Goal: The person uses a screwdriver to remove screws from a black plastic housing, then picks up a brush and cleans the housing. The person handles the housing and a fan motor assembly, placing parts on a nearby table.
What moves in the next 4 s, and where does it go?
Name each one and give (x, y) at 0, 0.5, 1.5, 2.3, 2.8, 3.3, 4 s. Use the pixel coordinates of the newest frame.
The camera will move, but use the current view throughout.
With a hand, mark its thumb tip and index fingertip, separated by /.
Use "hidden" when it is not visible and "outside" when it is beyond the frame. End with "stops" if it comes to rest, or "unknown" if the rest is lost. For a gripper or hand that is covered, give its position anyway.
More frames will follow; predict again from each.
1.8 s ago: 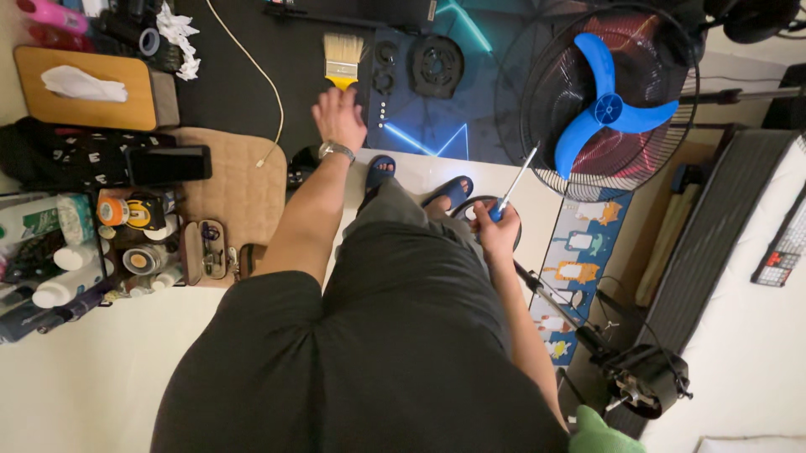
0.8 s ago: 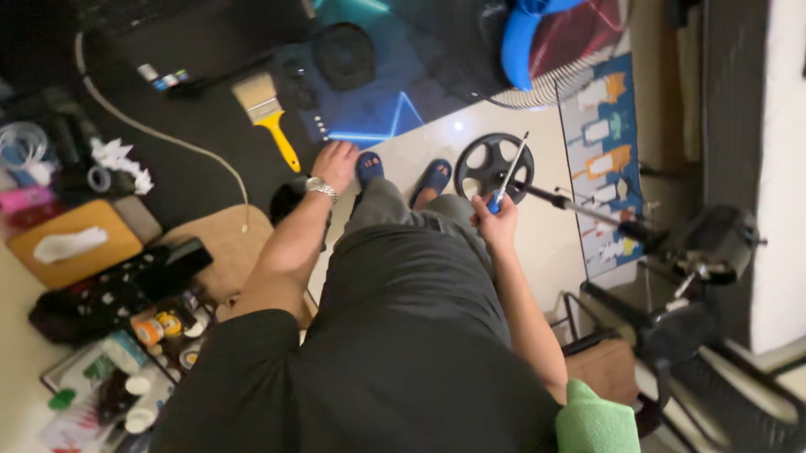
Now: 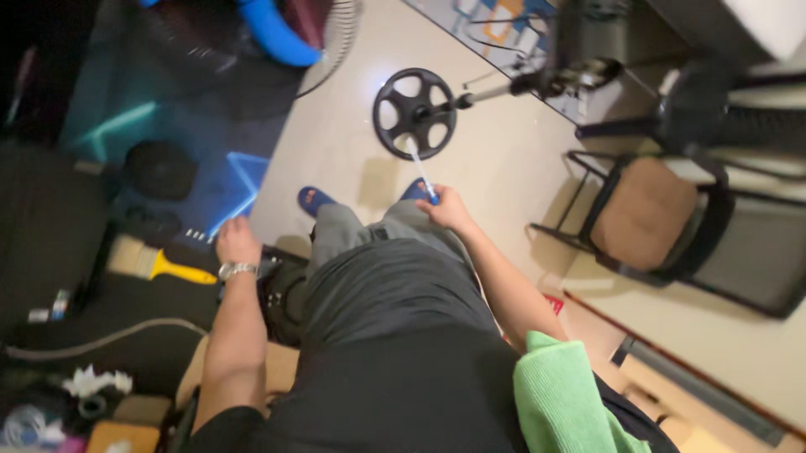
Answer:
blue-handled screwdriver: (424, 177) (507, 176) (564, 37) (564, 41) (562, 54) (566, 71) (613, 100)
black fan motor housing on its stand: (589, 38) (589, 38) outside outside outside (606, 3) (633, 18)
left hand: (249, 233)/(243, 218) (375, 133)/(369, 129) outside/(541, 2) (534, 2)/(517, 7) (536, 26)/(521, 8) (512, 33)/(490, 47) (556, 115)/(565, 87)
right hand: (418, 204)/(421, 191) (492, 181)/(493, 185) (566, 19)/(534, 23) (553, 38)/(537, 40) (552, 59)/(543, 64) (548, 75)/(547, 84) (576, 97)/(591, 104)

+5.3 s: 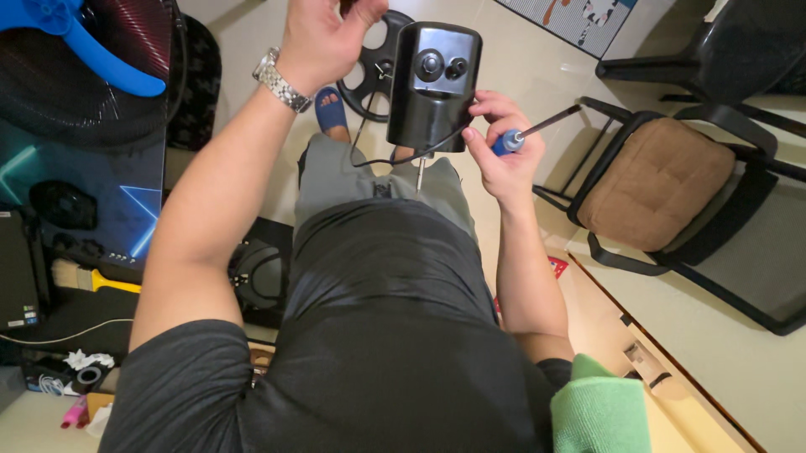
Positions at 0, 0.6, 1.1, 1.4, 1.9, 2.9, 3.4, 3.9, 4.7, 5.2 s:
blue-handled screwdriver: (524, 133) (529, 131) (517, 114) (514, 110) (520, 110) (541, 167) hidden hidden (496, 93) (509, 94)
black fan motor housing on its stand: (435, 88) (438, 90) (440, 102) (444, 101) (447, 99) (96, 402) stops
small round black knob: (429, 64) (439, 65) (438, 47) (438, 35) (437, 11) (205, 166) (164, 193) (161, 191) (170, 186) (154, 150)
left hand: (384, 1)/(375, 8) (425, 77)/(434, 48) (458, 81)/(438, 57) (457, 73)/(443, 52) outside/(430, 37) (157, 163)/(166, 170) (162, 192)/(153, 195) (168, 189)/(145, 203) (168, 185)/(155, 193) (156, 148)/(146, 157)
right hand: (467, 131)/(487, 143) (470, 125)/(488, 137) (471, 110)/(485, 124) (470, 106)/(483, 121) (476, 106)/(490, 121) (495, 149)/(497, 154) unknown

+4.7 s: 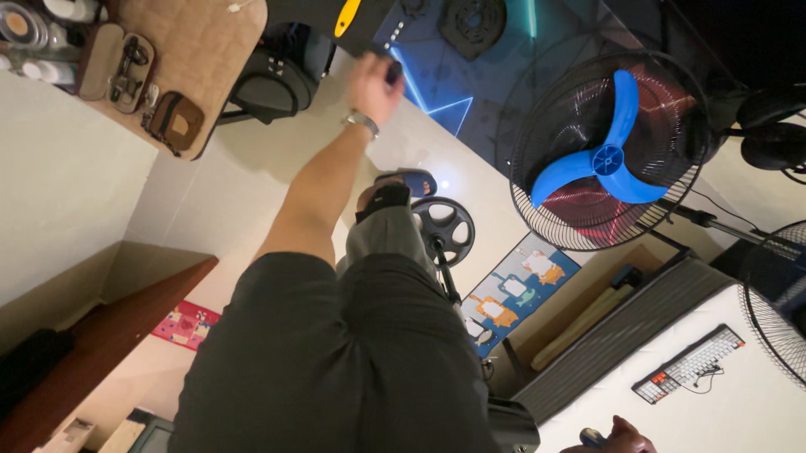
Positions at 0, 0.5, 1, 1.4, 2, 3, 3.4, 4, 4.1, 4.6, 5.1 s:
blue-handled screwdriver: (591, 437) (586, 439) (579, 444) (580, 435) (568, 426) (556, 420) (550, 426) (543, 426) (536, 431) outside outside
small round black knob: (393, 72) (430, 60) hidden hidden hidden hidden outside outside stops
left hand: (399, 76)/(388, 58) (437, 69)/(424, 53) (435, 73)/(428, 57) (467, 71)/(449, 12) (412, 70)/(408, 37) (418, 3)/outside outside (425, 15)/(413, 5) (425, 12)/(417, 2) (432, 59)/(427, 61) (514, 325)/(516, 327)
right hand: (648, 437)/(627, 423) (640, 441)/(616, 426) (633, 447)/(596, 439) (622, 425)/(605, 423) (614, 422)/(591, 411) (600, 417)/(581, 409) (594, 417)/(578, 414) (581, 416)/(559, 415) (580, 420)/(557, 417) outside outside

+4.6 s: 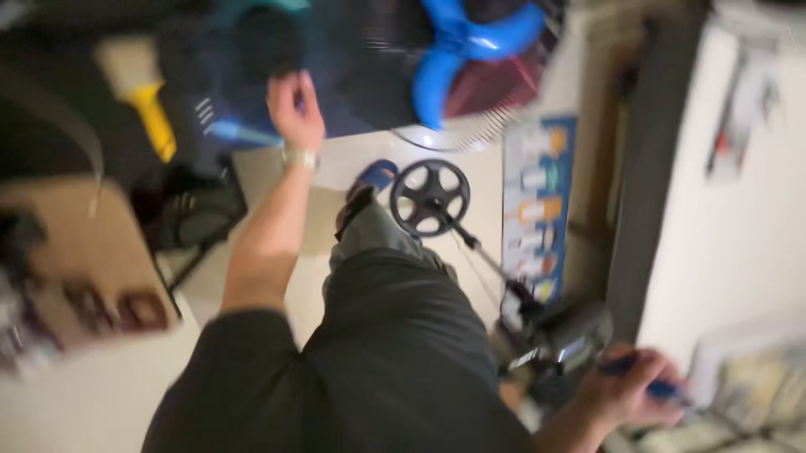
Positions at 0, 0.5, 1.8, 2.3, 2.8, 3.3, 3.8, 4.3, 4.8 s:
blue-handled screwdriver: (655, 384) outside (555, 311) (514, 336) (496, 346) (493, 340) (549, 332) (577, 306) (594, 302)
black fan motor housing on its stand: (569, 337) (569, 337) (569, 337) (544, 256) (546, 265) (525, 264) (549, 266) (579, 261) (592, 263)
left hand: (310, 82)/(307, 86) (528, 260)/(531, 260) (463, 271)/(459, 268) (478, 276)/(478, 256) (481, 244)/(488, 233) (494, 229)/(500, 227) (533, 193)/(540, 191) (609, 266)/(604, 235) (617, 251)/(605, 230)
right hand: (661, 357)/(655, 366) outside (549, 303)/(543, 301) (508, 326)/(501, 326) (494, 334)/(488, 334) (491, 328)/(485, 327) (546, 319)/(544, 312) (574, 299)/(579, 285) (594, 296)/(591, 282)

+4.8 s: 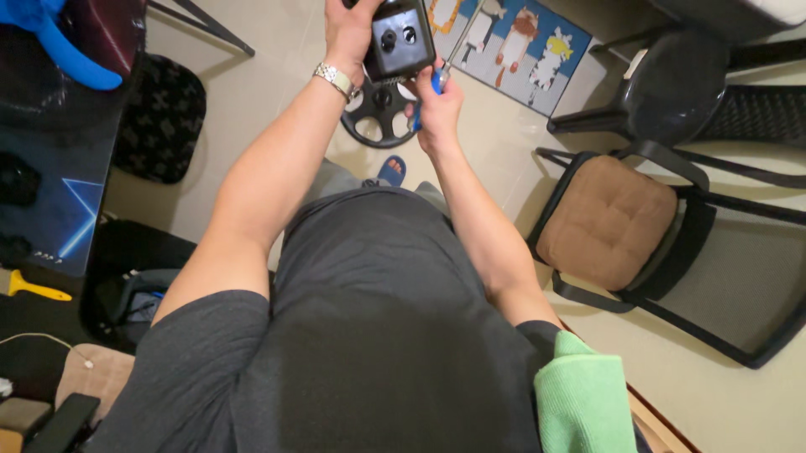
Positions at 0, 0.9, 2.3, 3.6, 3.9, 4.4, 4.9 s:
blue-handled screwdriver: (443, 72) (483, 146) (423, 162) (391, 110) (442, 133) (462, 176) (448, 172)
black fan motor housing on its stand: (397, 34) (419, 112) (424, 142) (399, 106) (401, 99) (417, 76) (419, 87)
left hand: outside (410, 113)/(413, 92) (432, 140)/(424, 106) (428, 144)/(430, 119) (423, 131)/(429, 107) (355, 52)/(381, 61) (394, 54)/(412, 65)
right hand: (425, 67)/(423, 54) (450, 138)/(476, 102) (400, 168)/(421, 115) (378, 137)/(392, 72) (415, 136)/(437, 106) (473, 189)/(456, 178) (460, 187)/(445, 171)

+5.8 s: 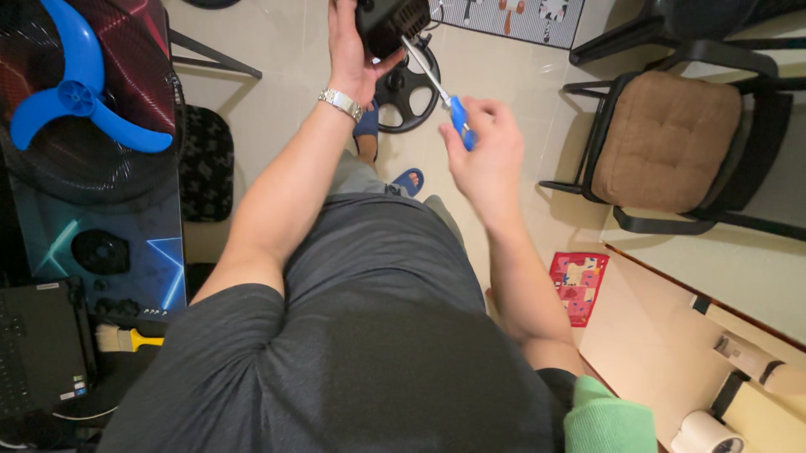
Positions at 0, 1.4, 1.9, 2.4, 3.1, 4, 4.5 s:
blue-handled screwdriver: (448, 102) (452, 100) (450, 95) (445, 107) (453, 108) (441, 122) (437, 134)
black fan motor housing on its stand: (393, 21) (377, 6) (375, 7) (378, 8) (377, 1) (371, 23) (375, 24)
left hand: outside (347, 2)/outside (345, 4)/outside (347, 5)/outside (382, 28)/outside (339, 54)/(364, 61) (345, 18)/(358, 13)
right hand: (450, 130)/(462, 106) (470, 112)/(472, 123) (465, 119)/(479, 105) (465, 121)/(459, 127) (464, 126)/(465, 129) (470, 136)/(456, 141) (448, 155)/(453, 146)

